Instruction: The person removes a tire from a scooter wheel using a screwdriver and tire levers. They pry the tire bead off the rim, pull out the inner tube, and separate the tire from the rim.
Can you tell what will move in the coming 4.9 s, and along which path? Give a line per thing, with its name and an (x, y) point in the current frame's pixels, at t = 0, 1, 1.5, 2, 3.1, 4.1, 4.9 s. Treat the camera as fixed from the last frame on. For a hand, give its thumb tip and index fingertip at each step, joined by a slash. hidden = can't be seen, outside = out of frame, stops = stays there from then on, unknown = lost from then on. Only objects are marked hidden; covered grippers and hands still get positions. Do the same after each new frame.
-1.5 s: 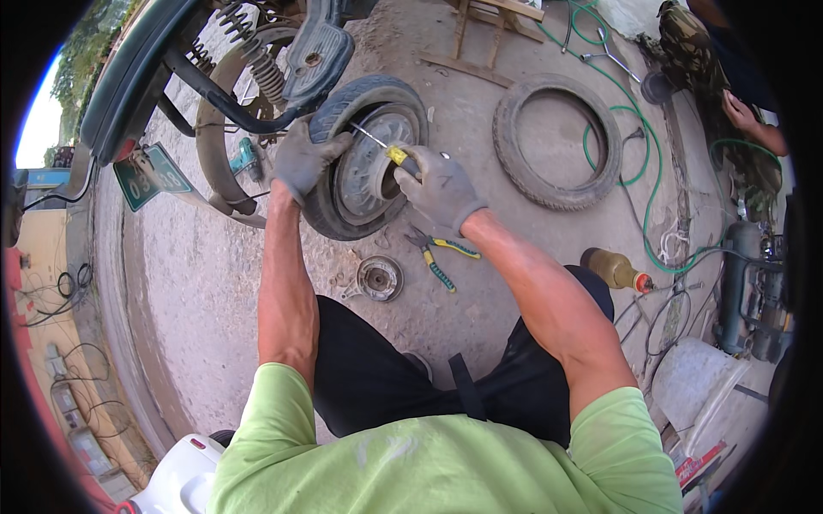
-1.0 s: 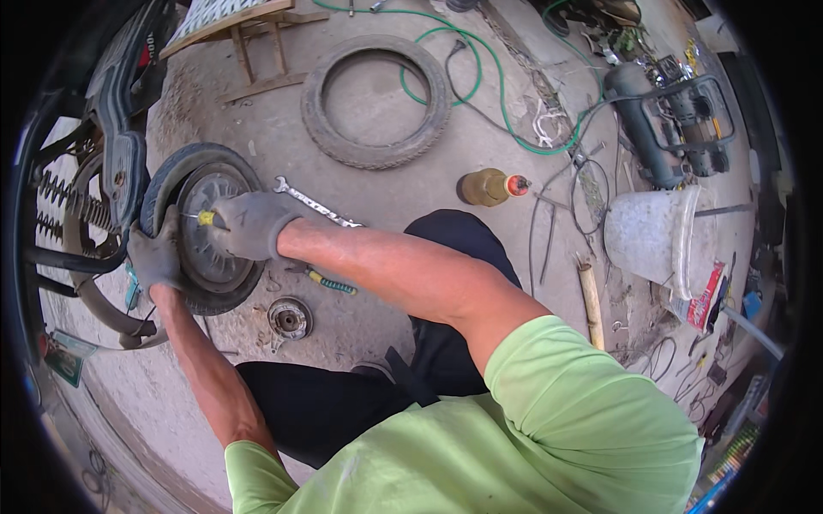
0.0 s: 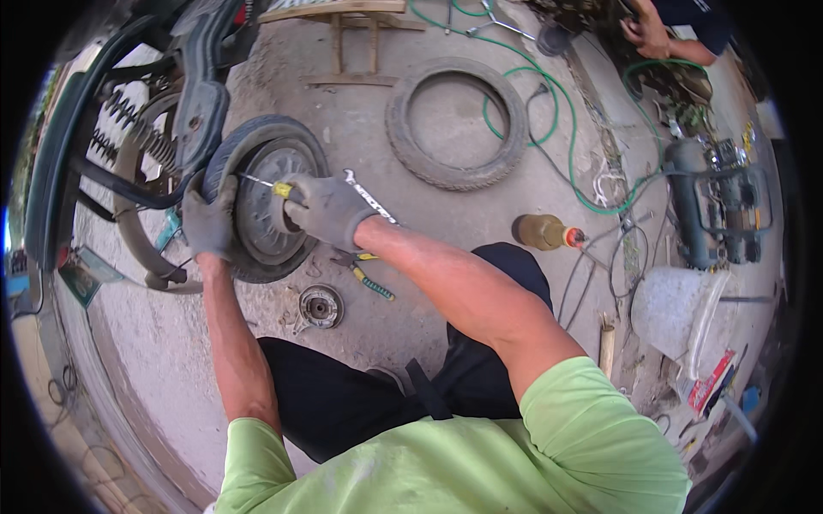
brown bottle with red cap: (544, 231) (544, 231) (544, 231) (544, 231) (586, 159) (570, 141) (570, 141)
T-handled metal tire lever: (584, 290) (584, 290) (584, 290) (584, 290) (584, 290) (584, 290) (574, 232)
left hand: (232, 178)/(198, 176) (228, 195)/(195, 195) (278, 169)/(281, 168) (271, 169)/(284, 166) (260, 173)/(275, 171) (263, 167)/(276, 171) (286, 172)/(292, 173)
right hand: (288, 208)/(294, 193) (290, 204)/(292, 182) (282, 202)/(292, 166) (584, 264)/(577, 260) (571, 158)/(594, 152) (593, 290)/(600, 295) (585, 287)/(587, 283)

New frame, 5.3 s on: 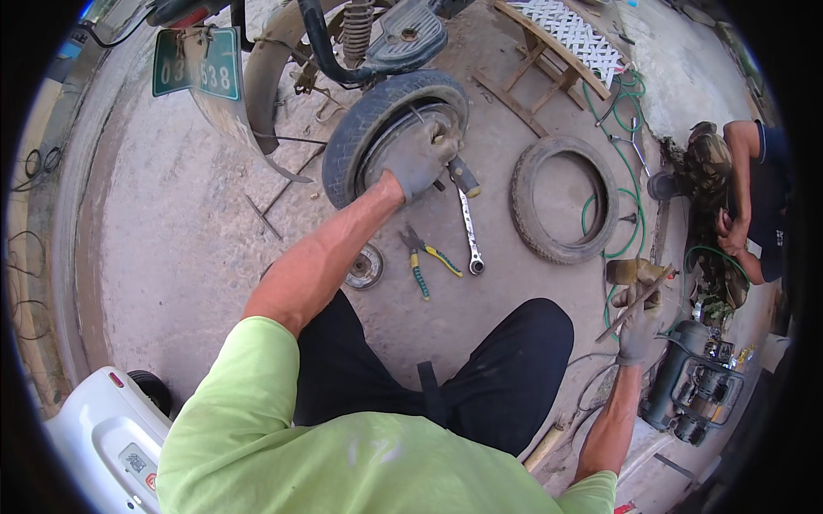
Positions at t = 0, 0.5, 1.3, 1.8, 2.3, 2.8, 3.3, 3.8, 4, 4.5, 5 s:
yellow-handled screwdriver: (450, 157) (451, 163) (453, 164) (437, 177) (423, 189) (414, 188) (379, 221) (323, 222) (302, 197) (325, 177) (363, 195)
T-handled metal tire lever: (635, 303) (473, 155) (456, 120) (441, 135) (439, 152) (427, 149) (430, 150) (426, 151) stops
left hand: (456, 142)/(448, 145) (454, 144)/(444, 140) (456, 145)/(445, 139) (444, 158)/(437, 152) (433, 172)/(432, 170) (426, 170)/(428, 171) (382, 199)/(415, 178) (324, 236)/(325, 216) (300, 210)/(304, 192) (326, 179)/(329, 181) (368, 194)/(373, 191)
right hand: (634, 289)/(635, 278) (501, 218)/(492, 188) (505, 145)/(489, 136) (469, 173)/(466, 162) (439, 185)/(446, 171) (425, 179)/(425, 168) (423, 171)/(428, 166) (419, 168)/(425, 163) stops

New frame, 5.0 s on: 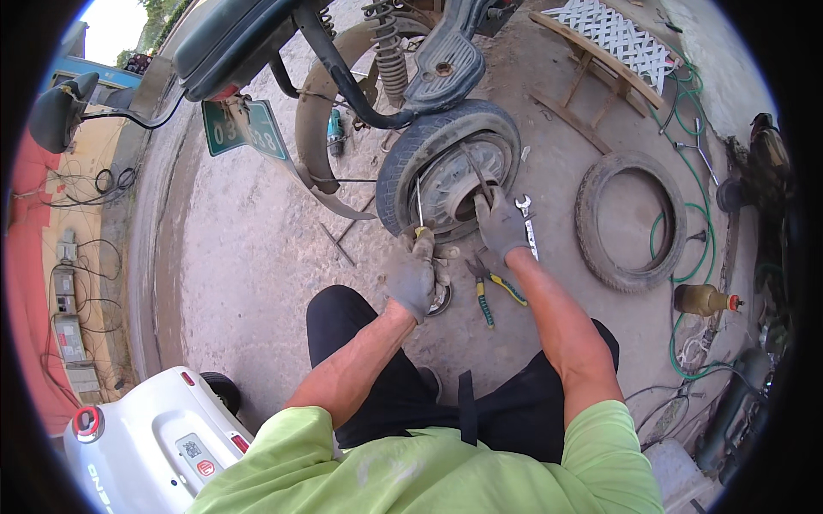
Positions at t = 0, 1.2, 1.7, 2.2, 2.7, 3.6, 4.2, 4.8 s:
yellow-handled screwdriver: (422, 231) (430, 227) (380, 248) (377, 244) (388, 239) (437, 225) (439, 274) (377, 265)
left hand: (425, 231)/(432, 226) (443, 232)/(426, 227) (387, 249)/(386, 245) (379, 232)/(396, 245) (388, 227)/(405, 239) (445, 219)/(438, 226) (443, 269)/(446, 264) (379, 247)/(399, 253)

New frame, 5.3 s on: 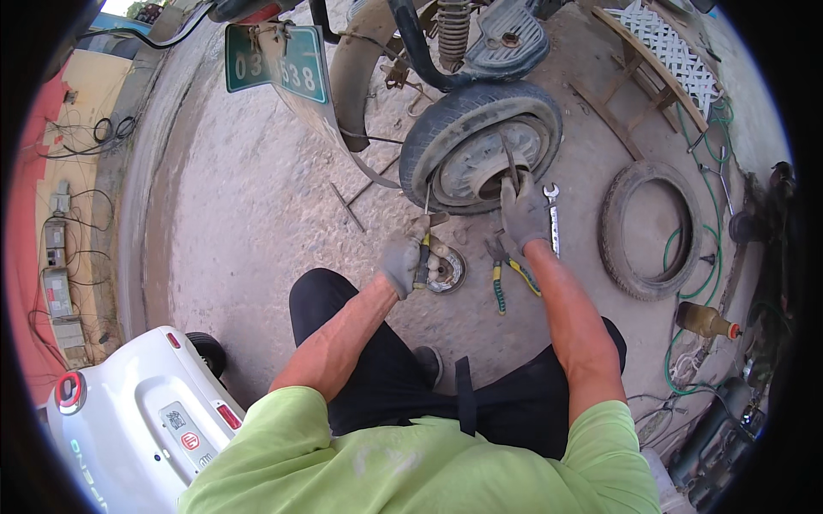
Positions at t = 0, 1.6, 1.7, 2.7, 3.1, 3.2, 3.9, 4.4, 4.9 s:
yellow-handled screwdriver: (426, 239) (448, 228) (447, 229) (477, 140) (471, 149) (475, 146) (471, 143) (466, 161) (481, 175)
scooter wheel with tire: (481, 148) (481, 148) (480, 147) (493, 146) (492, 150) (496, 154) (482, 157) (479, 162) (487, 168)
T-handled metal tire lever: (512, 167) (512, 167) (511, 166) (508, 164) (509, 164) (518, 165) (523, 172) (535, 177) (524, 197)
left hand: (423, 219)/(443, 221) (467, 218)/(464, 234) (465, 219)/(465, 236) (498, 155)/(482, 145) (493, 151)/(493, 128) (496, 146)/(496, 124) (493, 142)/(496, 127) (479, 152)/(487, 137) (500, 154)/(512, 140)
right hand: (506, 181)/(513, 174) (506, 177)/(515, 170) (504, 177)/(514, 170) (502, 184)/(508, 166) (502, 201)/(511, 175) (504, 200)/(514, 174) (509, 212)/(524, 192) (537, 224)/(550, 205) (514, 247)/(525, 230)

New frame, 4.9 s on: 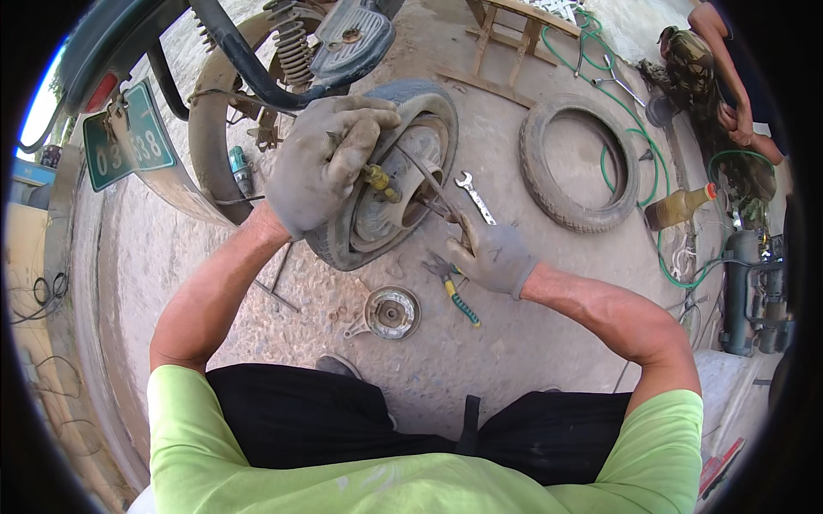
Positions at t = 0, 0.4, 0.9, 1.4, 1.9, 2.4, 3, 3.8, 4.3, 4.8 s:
yellow-handled screwdriver: (372, 172) (394, 182) (394, 188) (403, 185) (495, 204) (527, 180) (502, 136) (501, 90) (500, 116) (474, 142)
scooter wheel with tire: (382, 173) (384, 177) (385, 179) (390, 189) (377, 188) (373, 189) (377, 188) (376, 186) (376, 186) (371, 180)
T-handled metal tire lever: (438, 190) (422, 215) (429, 217) (412, 223) stops
left hand: (380, 133)/(391, 121) (423, 110)/(423, 90) (423, 123)/(427, 100) (419, 134)/(427, 111) (404, 146)/(373, 94) (400, 152)/(368, 94) (406, 159)/(373, 96) (403, 164)/(376, 100) (400, 164)/(378, 98) (389, 147)/(365, 90)
right hand: (455, 248)/(457, 225) (435, 266)/(435, 244) (440, 263)/(440, 240) (383, 197)/(399, 162) (476, 183)/(465, 188) (522, 198)/(511, 173) (508, 142)/(492, 132) (491, 104)/(476, 102) (493, 126)/(475, 123) (469, 151)/(459, 140)

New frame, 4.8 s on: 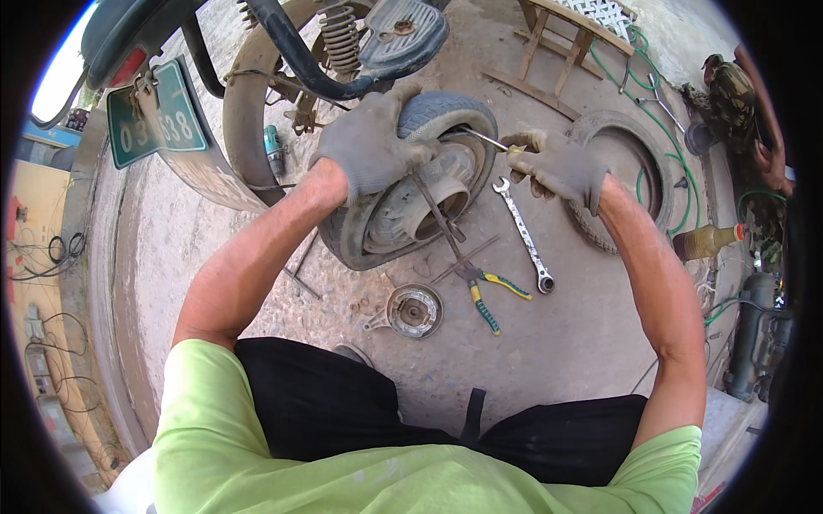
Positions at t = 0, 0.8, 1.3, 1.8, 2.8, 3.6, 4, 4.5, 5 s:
yellow-handled screwdriver: (516, 152) (534, 247) (531, 193) (527, 168) (462, 248) (531, 304) (538, 343) stops
scooter wheel with tire: (409, 180) (412, 183) (415, 186) (416, 191) (411, 187) (408, 190) (405, 191) (409, 184) (420, 199)
T-handled metal tire lever: (438, 217) (438, 217) (438, 217) (438, 217) (438, 217) (438, 217) (438, 217) (426, 308) (500, 301)
left hand: (432, 149)/(410, 85) (432, 140)/(417, 79) (428, 145)/(414, 83) (418, 172)/(409, 103) (433, 140)/(416, 84) (389, 175)/(366, 109) (374, 204)/(339, 131) (362, 231)/(326, 164) (445, 170)/(434, 110)
right hand: (511, 161)/(501, 146) (527, 252)/(527, 234) (519, 190)/(517, 190) (519, 169)/(536, 173) (448, 238)/(449, 235) (527, 309)/(535, 309) (466, 261)/(474, 240) (460, 320)/(474, 324) (509, 314)/(520, 321)

